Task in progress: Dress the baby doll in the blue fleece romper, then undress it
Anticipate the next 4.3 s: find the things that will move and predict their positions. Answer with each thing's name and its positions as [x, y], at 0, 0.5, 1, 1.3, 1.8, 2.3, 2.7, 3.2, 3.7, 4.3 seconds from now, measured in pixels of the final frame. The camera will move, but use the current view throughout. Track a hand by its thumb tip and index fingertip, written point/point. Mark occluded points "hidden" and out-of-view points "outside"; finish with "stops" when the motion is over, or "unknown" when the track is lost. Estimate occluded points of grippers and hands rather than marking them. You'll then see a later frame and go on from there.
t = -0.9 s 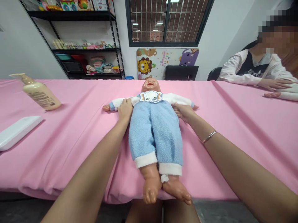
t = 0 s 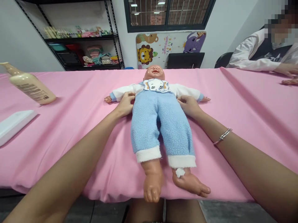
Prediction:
left hand: [138, 104]/[138, 103] [133, 98]/[132, 97] [130, 97]/[128, 94] [130, 99]/[128, 95] [131, 98]/[128, 96] [128, 99]/[128, 95] [130, 98]/[129, 94] [132, 99]/[129, 95] [128, 99]/[128, 97] [132, 99]/[131, 96]
right hand: [175, 102]/[178, 105] [176, 100]/[178, 104] [180, 97]/[181, 99] [184, 93]/[183, 98] [184, 95]/[183, 98] [182, 96]/[182, 100] [181, 97]/[181, 101] stops

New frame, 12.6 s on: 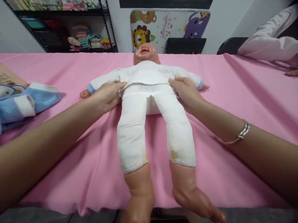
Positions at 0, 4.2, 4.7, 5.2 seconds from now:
blue fleece romper: [24, 105] hidden outside [155, 134]

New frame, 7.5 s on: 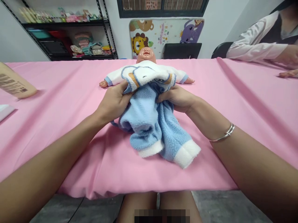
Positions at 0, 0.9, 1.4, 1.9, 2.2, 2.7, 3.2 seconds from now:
blue fleece romper: [153, 115] [156, 114] [149, 119] [144, 105] [146, 107] [149, 110] [153, 106]
left hand: [137, 90]/[137, 88] [144, 112]/[139, 108] [133, 88]/[138, 90] [134, 88]/[136, 89] [138, 86]/[140, 86] [135, 83]/[140, 87] [139, 83]/[142, 87]
right hand: [156, 102]/[151, 91] [157, 98]/[156, 90] [149, 107]/[134, 92] [151, 92]/[142, 80] [154, 97]/[145, 88] [150, 90]/[144, 83] [150, 86]/[149, 81]

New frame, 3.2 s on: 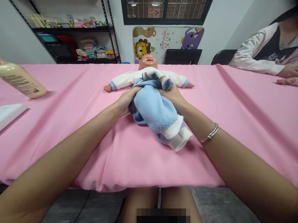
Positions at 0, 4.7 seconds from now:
blue fleece romper: [156, 108] [162, 106]
left hand: [144, 87]/[147, 90] [153, 79]/[154, 80]

